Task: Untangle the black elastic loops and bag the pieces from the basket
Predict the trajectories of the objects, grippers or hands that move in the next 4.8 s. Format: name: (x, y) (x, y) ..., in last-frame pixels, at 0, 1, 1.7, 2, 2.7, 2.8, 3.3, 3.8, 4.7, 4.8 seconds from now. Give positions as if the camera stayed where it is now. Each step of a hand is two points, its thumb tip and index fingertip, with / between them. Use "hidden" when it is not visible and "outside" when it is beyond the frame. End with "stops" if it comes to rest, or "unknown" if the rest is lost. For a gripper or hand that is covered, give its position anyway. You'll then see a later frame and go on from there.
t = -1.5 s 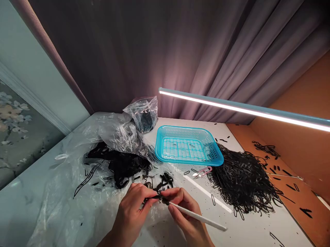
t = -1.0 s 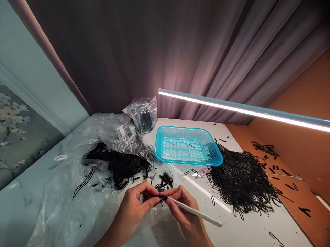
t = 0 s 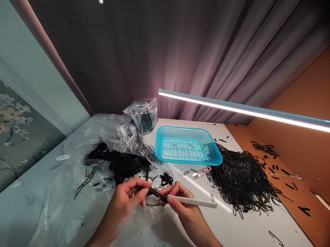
flat white stick tool: (191, 201) (193, 210) (190, 201) (190, 201) (199, 202) (201, 212) (192, 209) (188, 211) (204, 211) (201, 209)
small tangled bunch of black elastic loops: (155, 196) (156, 206) (157, 205) (157, 205) (153, 206) (154, 207) (157, 203) (151, 199) (145, 201) (144, 202)
left hand: (148, 187)/(151, 188) (157, 194)/(155, 199) (157, 191)/(153, 196) (159, 193)/(155, 195) (159, 193)/(161, 199) (159, 196)/(161, 202) (158, 193)/(158, 205) (149, 182)/(149, 186) (151, 185)/(154, 181) (153, 187)/(154, 187)
right hand: (169, 197)/(170, 201) (168, 201)/(170, 205) (166, 195)/(168, 200) (167, 195)/(169, 200) (175, 187)/(172, 191) (175, 186)/(166, 185) (168, 189)/(166, 198) (161, 201)/(161, 209) (182, 185)/(175, 179) (180, 187)/(178, 186)

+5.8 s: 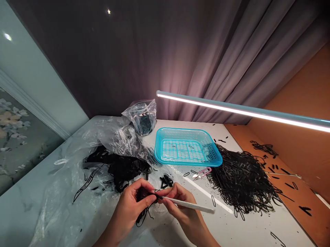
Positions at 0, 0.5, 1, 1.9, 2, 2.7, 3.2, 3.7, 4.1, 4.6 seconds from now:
flat white stick tool: (187, 204) (188, 207) (181, 206) (189, 222) (199, 219) (185, 206) (183, 205) (184, 205) (198, 199) (160, 237)
left hand: (156, 194)/(154, 192) (155, 194)/(153, 192) (156, 199)/(156, 198) (149, 188)/(152, 189) (149, 188)/(151, 190) (153, 193)/(151, 187) (153, 196)/(151, 191) (153, 197)/(150, 199) (154, 198)/(154, 193) (149, 187)/(150, 181)
right hand: (166, 199)/(170, 204) (163, 197)/(168, 203) (160, 195)/(163, 202) (172, 189)/(167, 180) (173, 188)/(166, 182) (165, 198)/(167, 204) (164, 198)/(168, 205) (163, 197)/(166, 204) (173, 196)/(172, 200) (155, 217)/(155, 225)

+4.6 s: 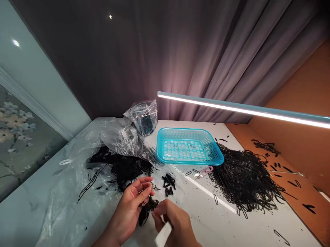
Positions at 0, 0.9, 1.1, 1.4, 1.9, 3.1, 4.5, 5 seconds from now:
flat white stick tool: (164, 234) (172, 187) (182, 191) (198, 191) (188, 201) (188, 220) (180, 216) (172, 227)
left hand: (152, 186)/(152, 180) (149, 183)/(147, 186) (152, 188)/(153, 190) (157, 188)/(150, 193) (156, 189)/(154, 192) (161, 194)/(158, 196) (160, 190)/(159, 198) (157, 189)/(156, 196)
right hand: (158, 215)/(158, 222) (170, 194)/(170, 200) (176, 188)/(171, 196) (186, 184)/(171, 187) (169, 193)/(171, 199) (165, 197)/(161, 192) (166, 194)/(162, 195) (165, 197)/(161, 199)

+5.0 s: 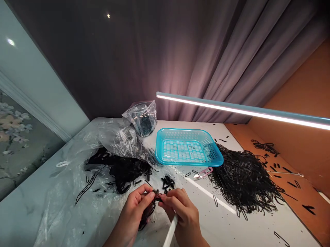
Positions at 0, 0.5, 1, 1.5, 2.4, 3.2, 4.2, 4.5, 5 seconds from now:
flat white stick tool: (171, 231) (188, 215) (185, 207) (185, 225) (200, 216) (187, 220) (177, 220) (175, 227) (177, 228)
small tangled bunch of black elastic loops: (148, 209) (147, 208) (148, 206) (154, 210) (151, 213) (152, 214) (152, 210) (156, 207) (155, 206)
left hand: (156, 192)/(155, 199) (158, 196)/(149, 204) (159, 196)/(155, 197) (159, 193)/(165, 194) (162, 202)/(159, 216) (162, 197)/(151, 202) (156, 188)/(161, 195) (163, 200)/(162, 204) (166, 202)/(163, 204)
right hand: (164, 200)/(160, 202) (164, 197)/(164, 197) (164, 197)/(163, 201) (172, 195)/(171, 200) (175, 201)/(177, 205) (173, 198)/(177, 201) (164, 205)/(164, 207) (167, 205)/(167, 207) (165, 205)/(165, 211)

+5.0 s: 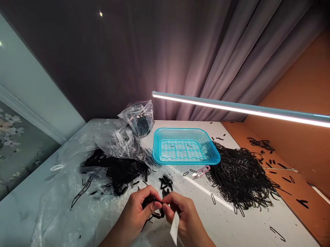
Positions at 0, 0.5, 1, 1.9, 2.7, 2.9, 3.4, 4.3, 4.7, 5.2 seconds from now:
flat white stick tool: (175, 228) (178, 199) (204, 203) (198, 213) (192, 199) (196, 199) (180, 197) (187, 213) (199, 211) (189, 200)
small tangled bunch of black elastic loops: (153, 207) (151, 212) (150, 211) (153, 208) (155, 215) (154, 212) (156, 210) (155, 211) (151, 211) (156, 207)
left hand: (163, 202)/(161, 205) (155, 211)/(153, 220) (158, 192)/(154, 203) (163, 195)/(161, 200) (162, 201)/(165, 217) (163, 198)/(161, 211) (157, 198)/(161, 210) (159, 187)/(162, 184) (156, 184)/(160, 184) (165, 195)/(167, 204)
right hand: (163, 206)/(163, 212) (171, 200)/(172, 204) (186, 186)/(171, 198) (167, 200)/(170, 206) (169, 193)/(169, 196) (176, 189)/(169, 191) (166, 193)/(168, 206) (167, 195)/(167, 208) (175, 194)/(171, 205) (173, 188)/(170, 198)

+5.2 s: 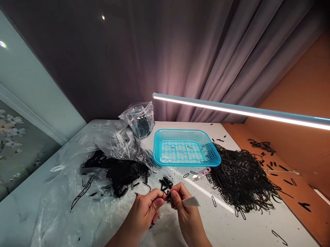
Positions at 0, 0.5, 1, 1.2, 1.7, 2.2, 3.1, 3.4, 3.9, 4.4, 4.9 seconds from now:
flat white stick tool: (190, 202) (182, 206) (182, 207) (183, 200) (188, 212) (176, 209) (178, 195) (171, 204) (174, 195) (182, 227) (202, 207)
small tangled bunch of black elastic loops: (156, 209) (160, 205) (147, 205) (144, 206) (143, 199) (148, 205) (154, 211) (154, 210) (156, 212) (156, 212) (153, 211)
left hand: (166, 197)/(167, 206) (164, 203)/(159, 217) (149, 182)/(149, 191) (148, 180)/(146, 193) (142, 176)/(134, 189) (144, 181)/(137, 194) (164, 195)/(162, 200) (164, 195)/(162, 200) (164, 201)/(164, 209) (164, 195)/(165, 208) (157, 187)/(159, 197)
right hand: (173, 190)/(171, 200) (169, 197)/(169, 205) (167, 218)/(167, 226) (168, 214)/(167, 220) (195, 212)/(193, 214) (167, 202)/(163, 196) (163, 198)/(165, 205) (165, 206)/(166, 205) (163, 198)/(165, 204) (167, 197)/(166, 202) (175, 201)/(174, 210)

